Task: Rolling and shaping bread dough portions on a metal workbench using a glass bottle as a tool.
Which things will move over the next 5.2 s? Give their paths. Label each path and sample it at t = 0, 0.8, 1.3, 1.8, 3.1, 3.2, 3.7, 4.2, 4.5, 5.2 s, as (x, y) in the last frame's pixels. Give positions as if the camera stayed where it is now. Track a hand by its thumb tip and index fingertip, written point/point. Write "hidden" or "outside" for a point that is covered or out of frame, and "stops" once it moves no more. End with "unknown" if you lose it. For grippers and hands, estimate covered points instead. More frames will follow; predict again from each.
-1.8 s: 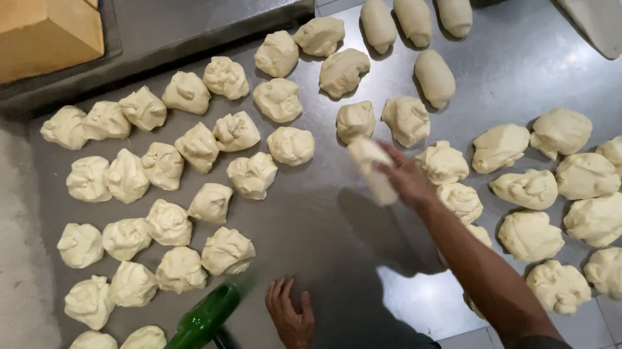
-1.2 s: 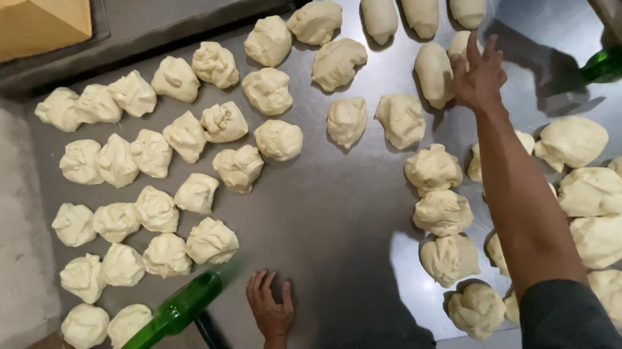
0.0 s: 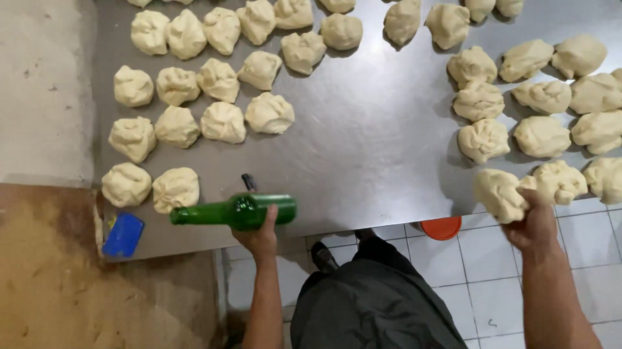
green glass bottle: (243, 211) (336, 185) (349, 182) (347, 148) (356, 194) (355, 219) (341, 142) (373, 86) (379, 88) (289, 218)
pale dough portion: (502, 195) (336, 195) (333, 178) (338, 173) (332, 169) (331, 181) stops
pale dough portion: (483, 140) (483, 140) (483, 140) (483, 140) (483, 140) (483, 140) (483, 140) (483, 140) (496, 140) (417, 173)
left hand: (271, 204)/(241, 194) (330, 215)/(307, 176) (344, 197)/(337, 172) (336, 154)/(325, 144) (340, 197)/(325, 181) (343, 219)/(329, 202) (335, 174)/(329, 146) (355, 120)/(339, 90) (377, 130)/(352, 110) (307, 243)/(290, 226)
right hand: (510, 192)/(503, 181) (357, 197)/(366, 176) (350, 190)/(347, 172) (346, 148)/(344, 136) (345, 219)/(342, 191) (348, 240)/(342, 207) (342, 163)/(340, 138) (412, 101)/(429, 83) (474, 142)/(508, 119) (420, 168)/(417, 149)

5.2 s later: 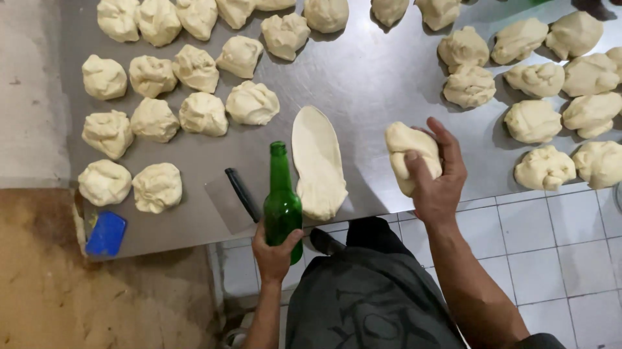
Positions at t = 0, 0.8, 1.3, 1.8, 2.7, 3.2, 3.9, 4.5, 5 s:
green glass bottle: (282, 204) (400, 138) (388, 133) (389, 92) (406, 125) (397, 73) (350, 207) (364, 248) (466, 152)
pale dough portion: (412, 157) (384, 161) (381, 167) (376, 141) (391, 162) (388, 144) stops
pale dough portion: (469, 86) (469, 86) (469, 86) (469, 86) (469, 86) (469, 86) (512, 108) (482, 142) (439, 137)
left hand: (301, 229)/(284, 212) (386, 141)/(380, 126) (384, 152)/(376, 129) (374, 77)/(354, 81) (395, 141)/(389, 111) (394, 100)/(377, 75) (371, 226)/(355, 212) (384, 269)/(366, 249) (473, 194)/(432, 163)
right hand: (414, 151)/(411, 132) (397, 138)/(393, 130) (394, 141)/(390, 125) (387, 83)/(387, 81) (406, 127)/(406, 105) (440, 71)/(454, 51) (543, 97)/(505, 92) (478, 158)/(485, 131) (438, 152)/(448, 126)

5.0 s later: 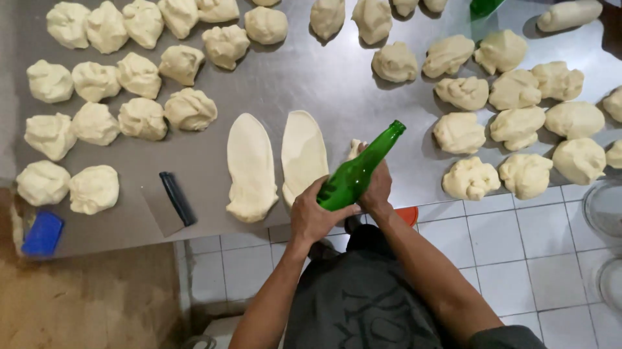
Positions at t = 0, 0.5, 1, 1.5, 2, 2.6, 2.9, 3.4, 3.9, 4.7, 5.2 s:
green glass bottle: (357, 172) (388, 139) (380, 76) (369, 52) (383, 131) (387, 197) (387, 118) (384, 45) (371, 51) (281, 80) (213, 67)
pale dough portion: (356, 153) (364, 163) (364, 158) (359, 155) (361, 160) (358, 173) (363, 179) (358, 169) (363, 180) (363, 180) (359, 178)
left hand: (356, 213)/(330, 181) (378, 188)/(373, 151) (362, 91)/(353, 96) (358, 80)/(346, 77) (372, 150)/(352, 127) (370, 152)/(365, 154) (371, 113)/(366, 105) (364, 78)/(354, 82) (345, 82)/(332, 85) (295, 121)/(286, 99) (252, 92)/(220, 80)
right hand: (351, 168)/(360, 144) (397, 167)/(398, 151) (375, 89)/(379, 94) (364, 82)/(361, 74) (383, 165)/(383, 144) (394, 234)/(379, 195) (381, 167)/(378, 137) (374, 81)/(374, 71) (346, 90)/(351, 87) (304, 67)/(308, 73) (355, 224)/(359, 198)

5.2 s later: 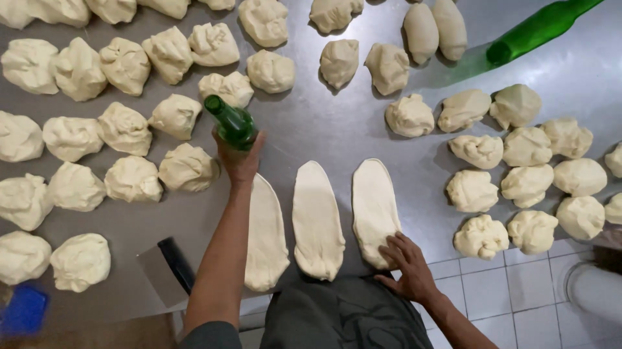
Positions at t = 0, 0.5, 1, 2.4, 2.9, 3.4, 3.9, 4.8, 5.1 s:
pale dough portion: (317, 220) (317, 220) (317, 220) (317, 220) (317, 220) (317, 220) (317, 220) (328, 203) (319, 205)
pale dough portion: (376, 213) (377, 199) (378, 196) (376, 175) (372, 157) (374, 160) outside hidden hidden
left hand: (266, 134)/(228, 120) (392, 255)/(397, 236) (405, 232)/(393, 217) (366, 154)/(365, 146) (363, 139)/(363, 133) (356, 175)/(346, 161) (327, 293)/(317, 286) (325, 259)/(324, 246) (343, 262)/(325, 232)
right hand: (381, 270)/(385, 244) (400, 247)/(403, 233) (399, 223)/(396, 214) (403, 150)/(392, 142) (391, 135)/(379, 129) (384, 158)/(373, 139) outside (345, 256)/(340, 240) (328, 245)/(327, 228)

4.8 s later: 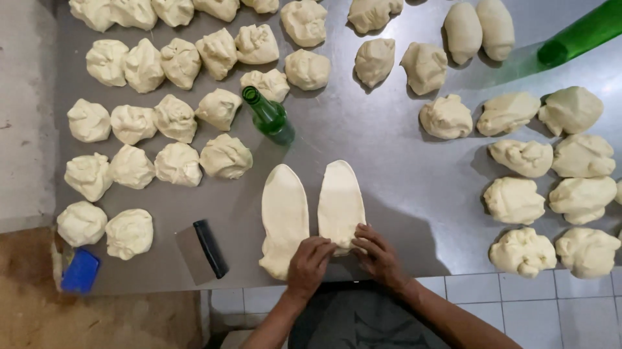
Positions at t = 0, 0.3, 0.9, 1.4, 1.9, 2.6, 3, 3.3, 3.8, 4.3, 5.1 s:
pale dough portion: (341, 206) (330, 206) (326, 200) (327, 190) (326, 171) (312, 168) (407, 52) outside hidden hidden hidden
left hand: (335, 258)/(335, 246) (350, 262)/(335, 232) (332, 232)/(327, 211) (328, 203)/(323, 189) (306, 159)/(315, 154) (312, 181)/(296, 162) (328, 179)/(305, 165) (334, 182)/(311, 173) (319, 186)/(311, 170) (272, 270)/(269, 244) (266, 245)/(260, 230)
right hand: (354, 258)/(351, 242) (338, 246)/(339, 229) (339, 232)/(339, 215) (347, 205)/(345, 193) (351, 149)/(338, 150) (319, 190)/(305, 165) (407, 62)/(415, 47) outside (336, 192)/(336, 164) (291, 259)/(282, 246) (285, 240)/(288, 226)

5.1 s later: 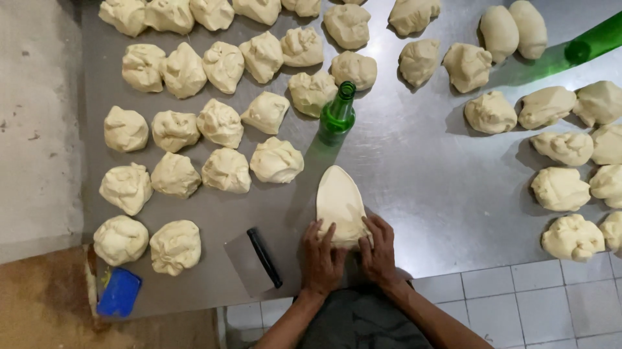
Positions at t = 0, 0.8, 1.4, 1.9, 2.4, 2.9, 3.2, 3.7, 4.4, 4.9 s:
green glass bottle: (337, 116) (337, 116) (337, 116) (336, 130) (358, 163) (375, 212) (359, 269) (291, 317) (313, 247) (338, 226)
pale dough portion: (341, 208) (341, 186) (338, 166) (337, 179) outside outside outside outside hidden hidden
pale dough lump: (277, 161) (277, 161) (277, 161) (277, 161) (277, 161) (277, 161) (265, 158) (302, 184) (332, 218) (318, 216)
left hand: (345, 242)/(334, 227) (345, 188)/(342, 174) (330, 159)/(328, 152) (356, 142)/(322, 115) (374, 159)/(341, 148) (390, 204)/(355, 193) (378, 255)/(342, 241) (320, 321)/(298, 294) (310, 274)/(284, 234) (324, 240)/(318, 213)
right hand: (358, 237)/(358, 221) (358, 189)/(354, 178) (350, 152)/(347, 152) (348, 182)/(342, 169) outside (360, 71)/(359, 37) (294, 178)/(254, 162) (306, 178)/(294, 175) (326, 236)/(330, 215) (335, 225)/(332, 207)

